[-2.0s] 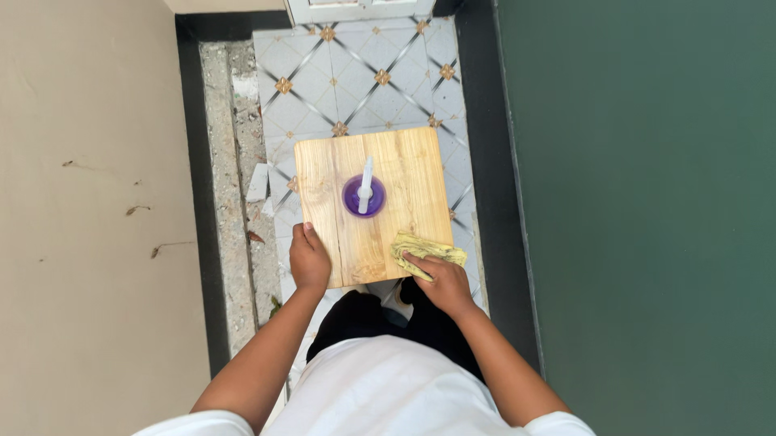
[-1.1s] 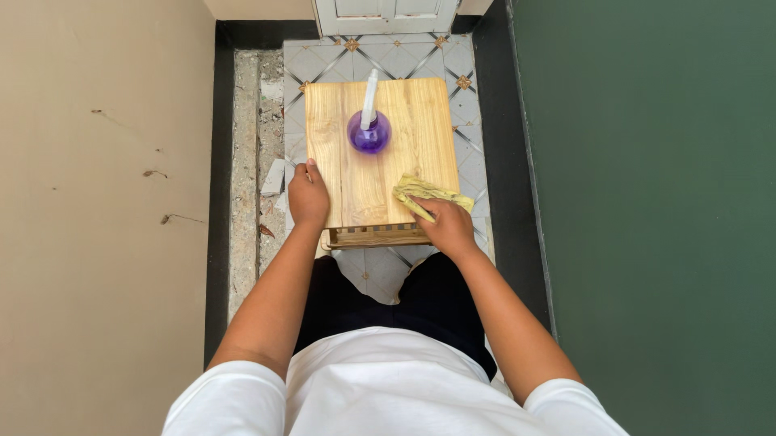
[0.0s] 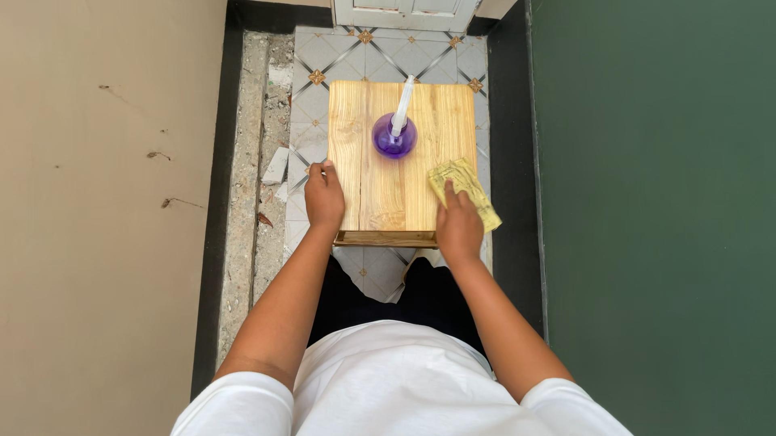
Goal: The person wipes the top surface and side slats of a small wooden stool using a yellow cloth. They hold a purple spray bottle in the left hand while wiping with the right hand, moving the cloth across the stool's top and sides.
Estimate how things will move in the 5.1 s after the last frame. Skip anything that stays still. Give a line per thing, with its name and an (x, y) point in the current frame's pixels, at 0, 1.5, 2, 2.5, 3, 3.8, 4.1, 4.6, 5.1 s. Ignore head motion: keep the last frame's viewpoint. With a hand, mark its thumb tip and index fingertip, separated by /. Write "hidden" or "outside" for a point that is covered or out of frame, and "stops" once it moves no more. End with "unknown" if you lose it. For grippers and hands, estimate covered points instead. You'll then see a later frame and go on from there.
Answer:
yellow cloth: (463, 193) (386, 213) (362, 201) (387, 230) (378, 214) (480, 176) stops
purple spray bottle: (395, 131) (395, 131) (395, 131) (395, 131) (395, 131) (395, 131) (395, 131) (399, 138) (308, 225)
left hand: (329, 163)/(333, 175) (336, 161)/(338, 172) (342, 153)/(339, 164) (342, 158)/(341, 170) (340, 161)/(339, 173) (336, 171)/(316, 163) (366, 170)/(348, 129) (414, 120)/(417, 91) (345, 175)/(326, 199)
right hand: (441, 204)/(450, 179) (376, 241)/(368, 211) (346, 229)/(342, 197) (386, 234)/(380, 211) (374, 240)/(359, 211) (457, 190)/(458, 161) stops

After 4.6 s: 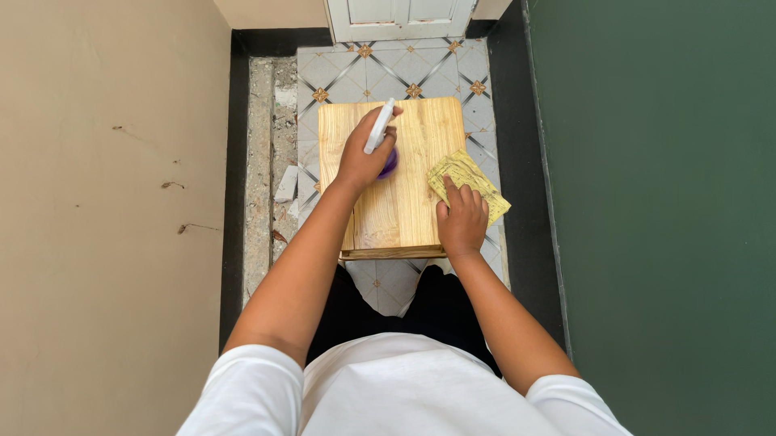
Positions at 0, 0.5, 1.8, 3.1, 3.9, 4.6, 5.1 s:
yellow cloth: (467, 187) (471, 185) (468, 190) (475, 183) (308, 99) (350, 208) (338, 146)
purple spray bottle: (383, 153) (299, 240) (400, 132) (393, 129) stops
left hand: (397, 134)/(399, 106) (331, 191)/(316, 214) (421, 96)/(416, 88) (321, 191)/(332, 190) (317, 193)/(325, 191) stops
right hand: (443, 203)/(446, 176) (447, 201)/(451, 174) (443, 207)/(448, 180) (451, 195)/(460, 171) (313, 124)/(306, 92) (339, 232)/(342, 196) (330, 168)/(338, 137)

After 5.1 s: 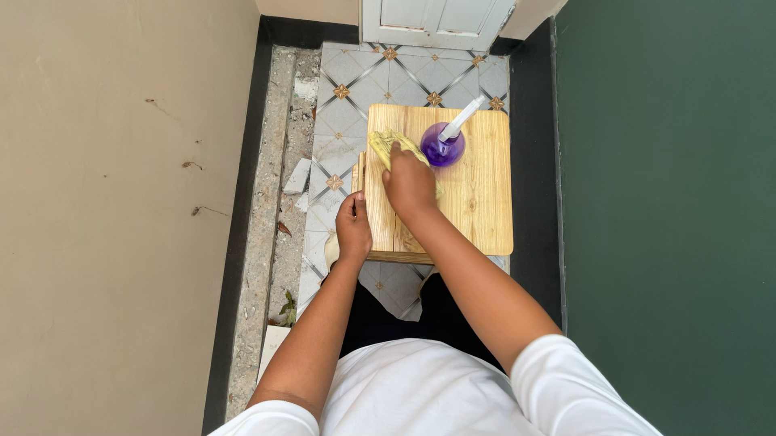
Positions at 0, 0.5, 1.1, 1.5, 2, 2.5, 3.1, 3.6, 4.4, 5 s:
yellow cloth: (398, 153) (411, 220) (416, 183) (418, 234) (414, 186) (409, 205) (427, 202) (421, 221) (490, 194) (438, 212)
right hand: (388, 173)/(398, 144) (399, 251)/(395, 210) (404, 203)/(408, 169) (413, 260)/(395, 227) (413, 214)/(410, 181) (409, 234)/(383, 208) (429, 228)/(421, 194) (409, 252)/(404, 210) (488, 202)/(502, 181) (428, 234)/(428, 203)

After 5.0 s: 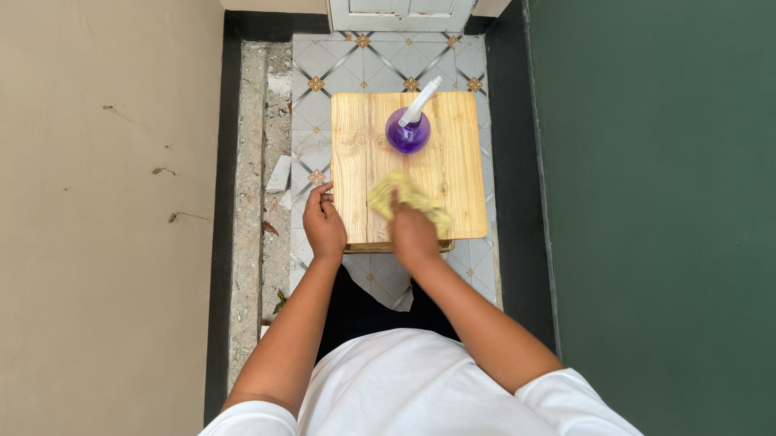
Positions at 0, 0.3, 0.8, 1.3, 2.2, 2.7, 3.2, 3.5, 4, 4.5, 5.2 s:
yellow cloth: (406, 201) (399, 240) (500, 182) (433, 214) (454, 191) (437, 243) (463, 175) (414, 205) (449, 247) (450, 195) (446, 257)
right hand: (399, 225)/(396, 193) (396, 269)/(376, 237) (507, 199)/(506, 186) (424, 234)/(414, 200) (444, 201)/(438, 164) (438, 264)/(414, 240) (456, 190)/(457, 157) (409, 221)/(396, 188) (449, 263)/(427, 241) (436, 204)/(433, 169) (453, 277)/(426, 252)

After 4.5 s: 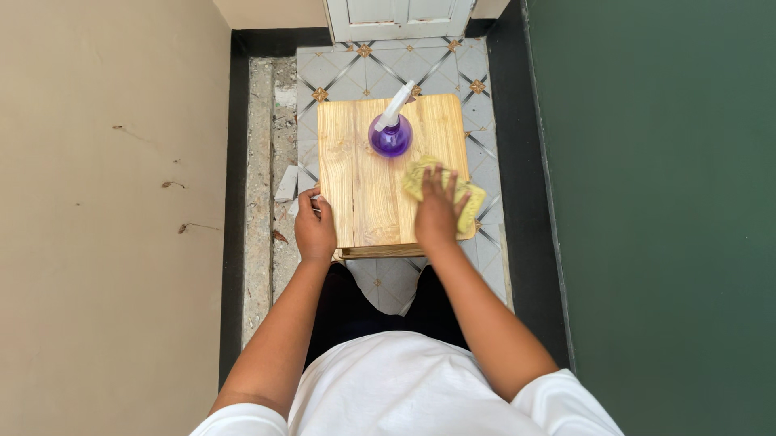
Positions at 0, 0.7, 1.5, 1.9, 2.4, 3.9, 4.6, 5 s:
yellow cloth: (444, 191) (439, 254) (434, 237) (484, 177) (457, 161) (440, 246) (414, 203) (438, 239)
right hand: (430, 202)/(425, 166) (447, 275)/(419, 251) (429, 261)/(409, 234) (492, 191)/(490, 171) (452, 186)/(439, 145) (442, 269)/(411, 249) (411, 217)/(396, 187) (441, 263)/(414, 247)

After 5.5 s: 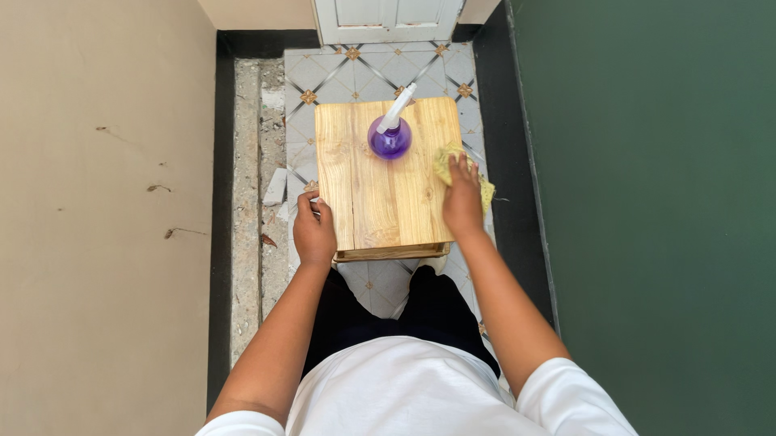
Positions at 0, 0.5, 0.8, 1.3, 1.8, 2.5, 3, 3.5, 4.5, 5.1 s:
yellow cloth: (461, 176) (422, 244) (480, 194) (436, 224) (460, 231) (479, 223) (496, 200) (411, 215) (427, 202) (416, 218)
right hand: (452, 186)/(450, 154) (421, 269)/(393, 254) (494, 213)/(482, 186) (431, 244)/(411, 212) (477, 255)/(465, 224) (479, 246)/(458, 210) (490, 222)/(491, 185) (413, 240)/(389, 203) (425, 217)/(403, 185) (427, 243)/(404, 212)

